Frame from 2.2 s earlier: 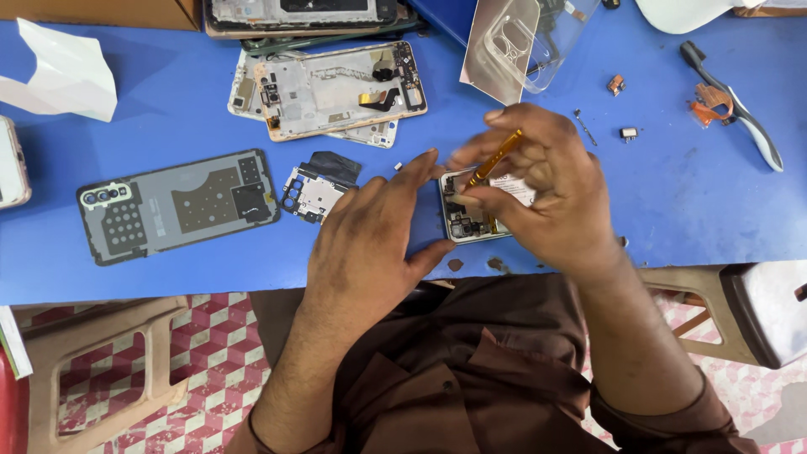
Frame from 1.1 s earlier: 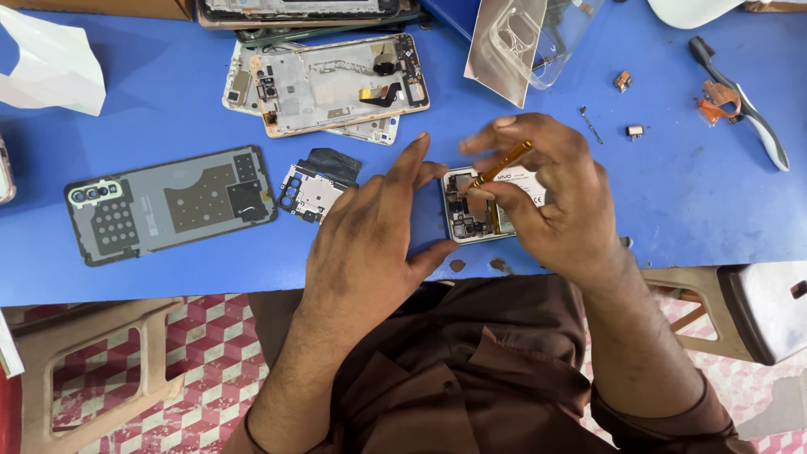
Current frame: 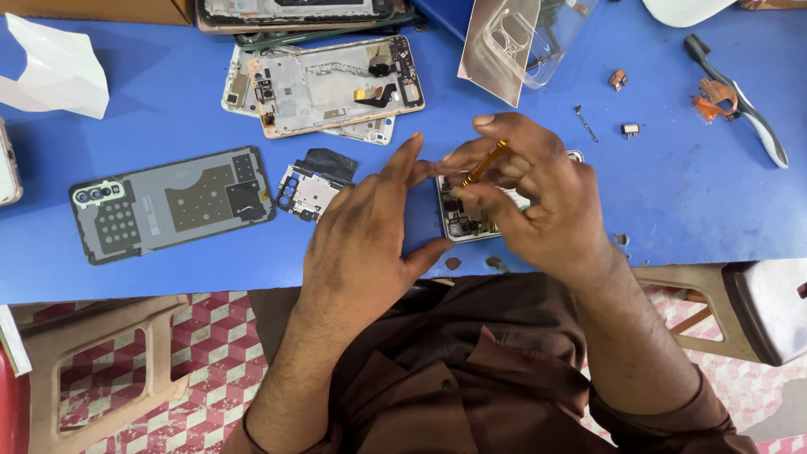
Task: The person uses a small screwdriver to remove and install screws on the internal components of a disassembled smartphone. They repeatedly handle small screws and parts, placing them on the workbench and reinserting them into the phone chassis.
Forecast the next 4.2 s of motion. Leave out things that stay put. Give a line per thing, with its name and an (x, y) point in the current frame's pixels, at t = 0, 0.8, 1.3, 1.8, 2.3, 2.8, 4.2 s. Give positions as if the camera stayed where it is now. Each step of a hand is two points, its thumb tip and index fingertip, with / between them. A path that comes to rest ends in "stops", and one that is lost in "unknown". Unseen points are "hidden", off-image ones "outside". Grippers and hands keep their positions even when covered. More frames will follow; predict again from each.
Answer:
orange precision screwdriver: (483, 166) (485, 162) (489, 171) hidden hidden hidden (784, 110)
right hand: (469, 182)/(490, 126) (473, 178)/(487, 121) (515, 167)/(511, 145) (537, 188)/(533, 175) (508, 202)/(532, 191) (509, 193)/(506, 186) (801, 130)/(754, 121)

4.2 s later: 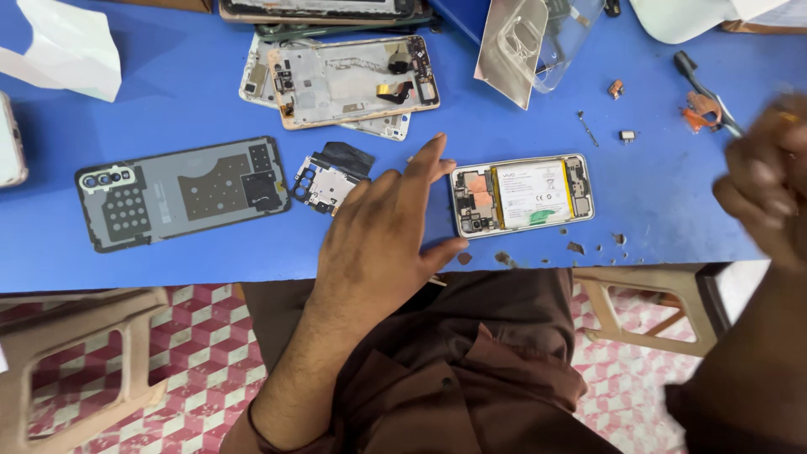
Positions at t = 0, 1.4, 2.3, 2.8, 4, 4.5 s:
orange precision screwdriver: (787, 117) (710, 161) (697, 155) (697, 155) (705, 159) (722, 165)
small silver speaker module: (627, 135) (627, 135) (627, 135) (627, 135) (633, 155) (647, 160)
left hand: (463, 251)/(433, 135) (435, 197)/(422, 159) (444, 197)/(425, 159) (441, 199)/(423, 162) (457, 192)/(451, 159) (662, 207)/(713, 127)
right hand: (802, 135)/(760, 126) (688, 151)/(726, 141) (682, 148)/(730, 130) (682, 149)/(728, 134) (695, 151)/(736, 134) (725, 157)/(757, 133)

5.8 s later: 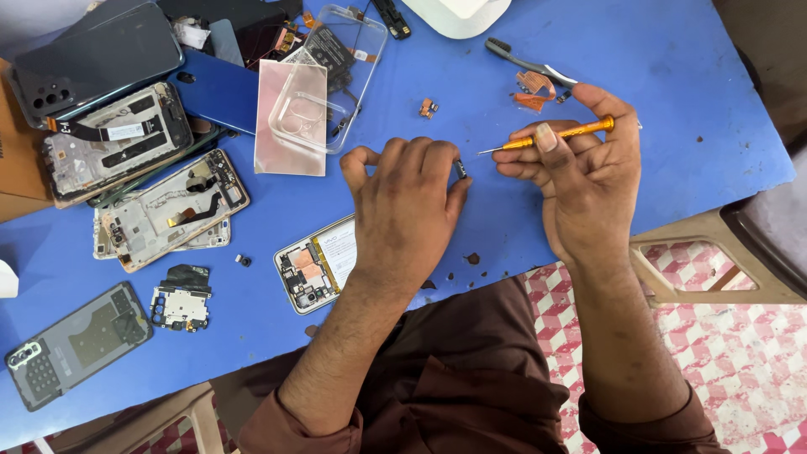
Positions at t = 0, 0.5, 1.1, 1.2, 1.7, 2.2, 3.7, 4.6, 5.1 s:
orange precision screwdriver: (555, 136) (556, 140) (539, 145) (538, 145) (543, 143) stops
left hand: (468, 184)/(451, 162) (472, 181)/(454, 147) (477, 186)/(465, 168) (477, 187)/(465, 169) (474, 180)/(462, 170) (474, 178)/(458, 163) (470, 173)/(457, 167) (465, 170)/(453, 165) (461, 165)/(451, 164)
right hand: (549, 128)/(577, 94) (553, 130)/(578, 94) (536, 135)/(550, 102) (535, 136)/(552, 101) (540, 133)/(555, 98) (543, 133)/(558, 97) (538, 135)/(560, 105) (537, 137)/(565, 108) (532, 140)/(571, 112)

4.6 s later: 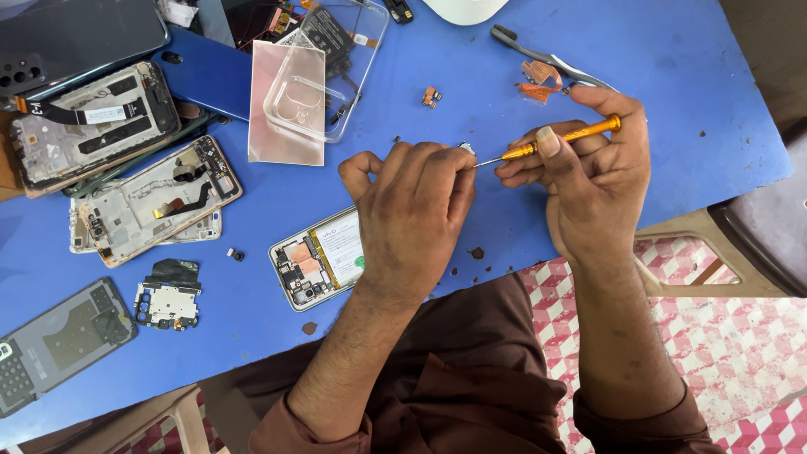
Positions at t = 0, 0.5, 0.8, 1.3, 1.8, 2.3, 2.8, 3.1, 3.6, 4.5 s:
orange precision screwdriver: (557, 140) (557, 142) (557, 143) (554, 143) (557, 141) (546, 141) (572, 143) (569, 139) (580, 131) (354, 235)
small silver speaker module: (467, 148) (467, 148) (467, 148) (467, 148) (467, 148) (467, 148) (492, 159) (493, 154) (494, 147) hidden
left hand: (475, 164)/(464, 160) (470, 159)/(461, 159) (469, 159)/(460, 161) (470, 159)/(460, 159) (479, 158)/(467, 159) (484, 171)/(467, 149) (480, 200)/(467, 189) (467, 214)/(453, 208) (457, 236)/(444, 232) (263, 320)/(228, 315)
right hand: (550, 131)/(578, 101) (544, 134)/(585, 106) (546, 134)/(587, 108) (541, 134)/(582, 107) (547, 135)/(580, 107) (548, 136)/(573, 101) (572, 123)/(589, 77) (581, 122)/(594, 84) (592, 120)/(614, 85) (347, 234)/(364, 184)

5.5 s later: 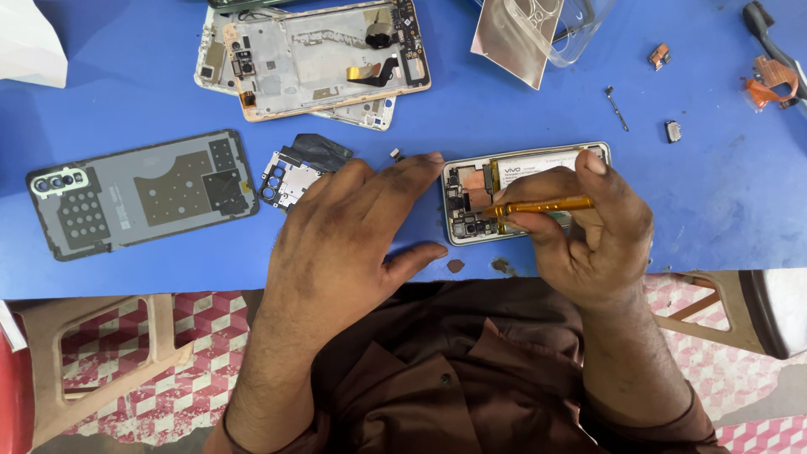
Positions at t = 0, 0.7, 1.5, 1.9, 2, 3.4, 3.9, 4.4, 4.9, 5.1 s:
orange precision screwdriver: (536, 207) (534, 207) (496, 190) (498, 197) (493, 203) (493, 191) (497, 191) (490, 192) (495, 179) (486, 189)
left hand: (444, 263)/(428, 159) (444, 264)/(427, 164) (442, 260)/(425, 163) (443, 257)/(426, 164) (444, 259)/(427, 167) (450, 253)/(422, 143) (447, 251)/(417, 143) stops
right hand: (513, 210)/(595, 148) (512, 211)/(586, 154) (484, 212)/(508, 151) (469, 225)/(495, 156) (458, 218)/(495, 145) (454, 207)/(496, 153) (462, 213)/(505, 159) (459, 210)/(504, 153) (459, 210)/(496, 148) (460, 208)/(494, 148)

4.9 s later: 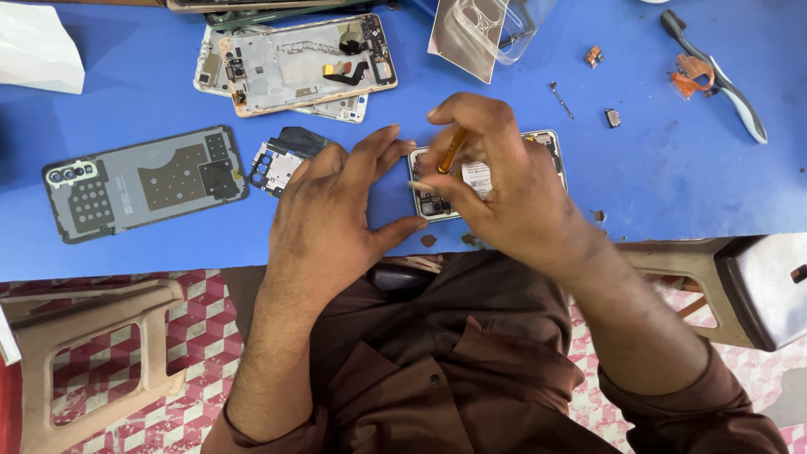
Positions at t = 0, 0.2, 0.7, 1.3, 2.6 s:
orange precision screwdriver: (451, 150) (445, 160) (445, 170) (439, 165) (453, 174)
right hand: (425, 182)/(447, 120) (426, 181)/(446, 121) (430, 177)/(443, 129) (431, 174)/(433, 126) (449, 170)/(457, 137)

